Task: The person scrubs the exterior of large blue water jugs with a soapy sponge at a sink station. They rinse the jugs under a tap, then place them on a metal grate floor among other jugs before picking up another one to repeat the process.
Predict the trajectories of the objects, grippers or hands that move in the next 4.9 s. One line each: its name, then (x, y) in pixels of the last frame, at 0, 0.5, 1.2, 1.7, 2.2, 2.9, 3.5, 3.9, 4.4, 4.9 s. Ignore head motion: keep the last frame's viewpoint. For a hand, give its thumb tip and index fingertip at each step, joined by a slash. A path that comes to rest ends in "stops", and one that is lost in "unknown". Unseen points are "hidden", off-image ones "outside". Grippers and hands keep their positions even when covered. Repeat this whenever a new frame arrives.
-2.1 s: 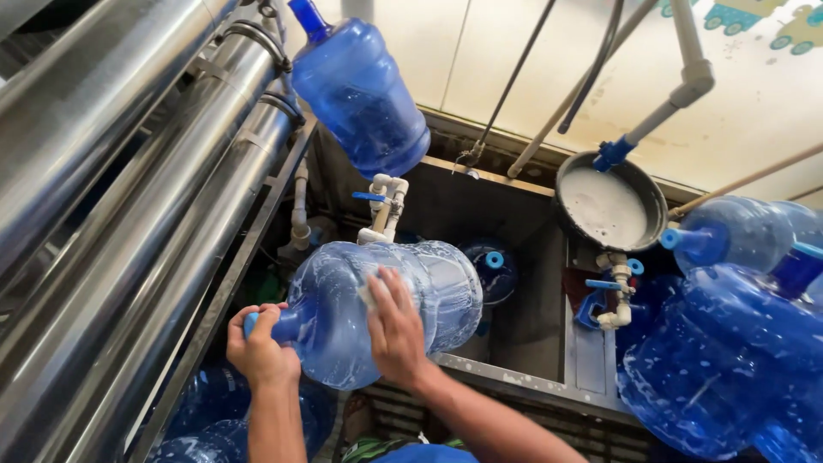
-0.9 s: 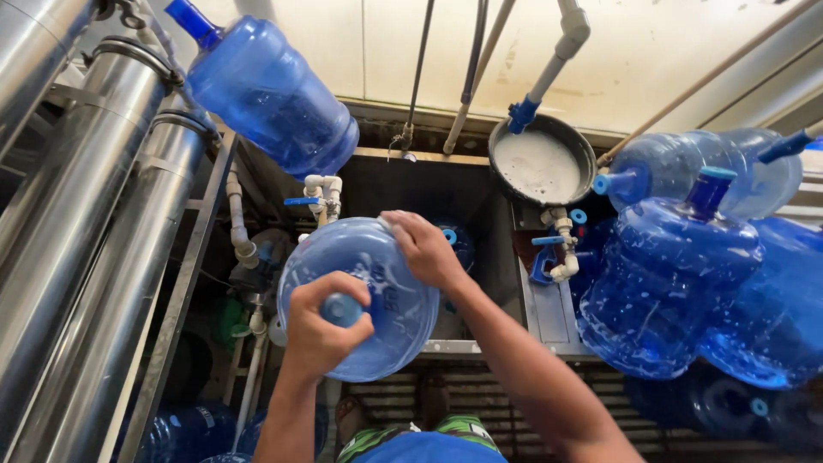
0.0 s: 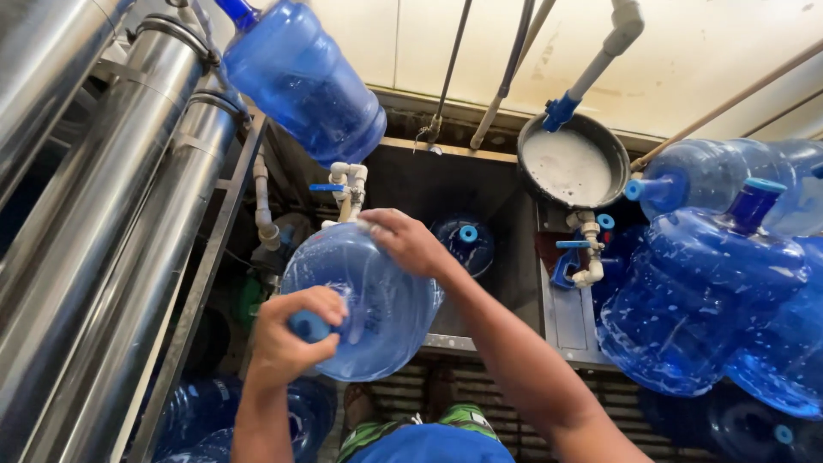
light blue soapy water jug with black lettering: (360, 301) (342, 299) (341, 299) (347, 298) (323, 304) (330, 304) (327, 305) (326, 304) (333, 302) (335, 300)
small white soapy sponge: (366, 228) (405, 295) (436, 247) (321, 288) (418, 255) (362, 234) (341, 299) (389, 231) hidden hidden
left hand: (336, 333)/(333, 325) (230, 335)/(210, 322) (211, 319)/(195, 312) (220, 323)/(213, 319) (194, 345)/(178, 332) (213, 367)/(189, 331) (195, 330)/(184, 333) (215, 351)/(181, 329) (191, 311)/(188, 319) (226, 332)/(206, 319)
right hand: (375, 235)/(359, 225) (393, 313)/(406, 280) (433, 255)/(440, 236) (331, 301)/(312, 274) (418, 270)/(421, 246) (361, 235)/(355, 225) (351, 307)/(342, 276) (390, 232)/(384, 226) (416, 320)/(414, 295) (367, 237)/(373, 223)

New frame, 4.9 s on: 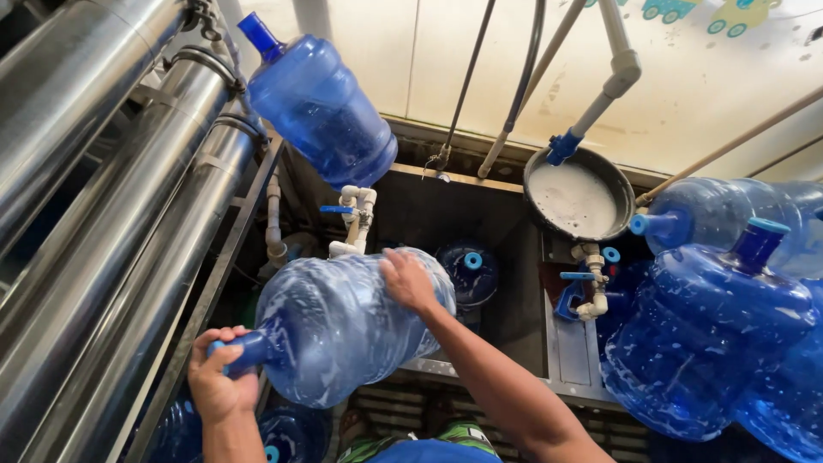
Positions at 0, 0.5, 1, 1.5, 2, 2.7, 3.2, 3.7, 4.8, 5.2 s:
light blue soapy water jug with black lettering: (345, 324) (337, 323) (343, 319) (364, 315) (430, 346) (594, 383) (589, 377) (542, 332) (576, 336) (593, 371)
dark blue soapy water jug: (468, 274) (468, 274) (468, 274) (468, 274) (468, 274) (468, 274) (468, 274) (468, 274) (468, 274) (469, 292)
small white soapy sponge: hidden hidden hidden hidden hidden (651, 369) (639, 351) hidden (691, 407) outside
left hand: (236, 351)/(217, 336) (222, 375)/(195, 349) (207, 339)/(187, 307) (252, 314)/(246, 274) (394, 340)/(386, 301) (627, 375)/(616, 317) (580, 352)/(580, 282) (508, 291)/(527, 256) (494, 295)/(506, 272) (471, 305)/(470, 296)
right hand: (380, 263)/(386, 249) (427, 261)/(423, 259) (471, 310)/(459, 318) (486, 337)/(476, 340) (519, 371)/(513, 376) (656, 367)/(643, 354) (602, 352)/(615, 291) (556, 323)/(577, 287) (637, 391)/(658, 358) outside/(709, 430)

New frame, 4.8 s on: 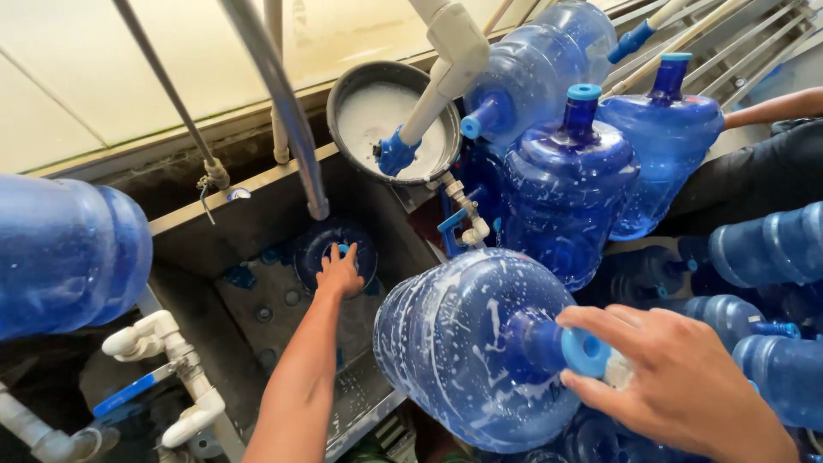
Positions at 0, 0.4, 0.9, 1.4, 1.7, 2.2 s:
light blue soapy water jug with black lettering: (478, 347) (499, 334) (542, 355) (558, 417) outside outside
dark blue soapy water jug: (334, 255) (331, 277) (312, 313) outside outside outside
small white soapy sponge: (617, 370) (677, 361) (700, 348) (662, 359) (640, 432) outside
left hand: (358, 279)/(354, 244) (342, 291)/(335, 281) (316, 316)/(296, 309) outside unknown
right hand: (566, 380)/(560, 324) (630, 386)/(608, 327) (644, 372)/(623, 322) (626, 405)/(587, 357) outside/(543, 445) outside

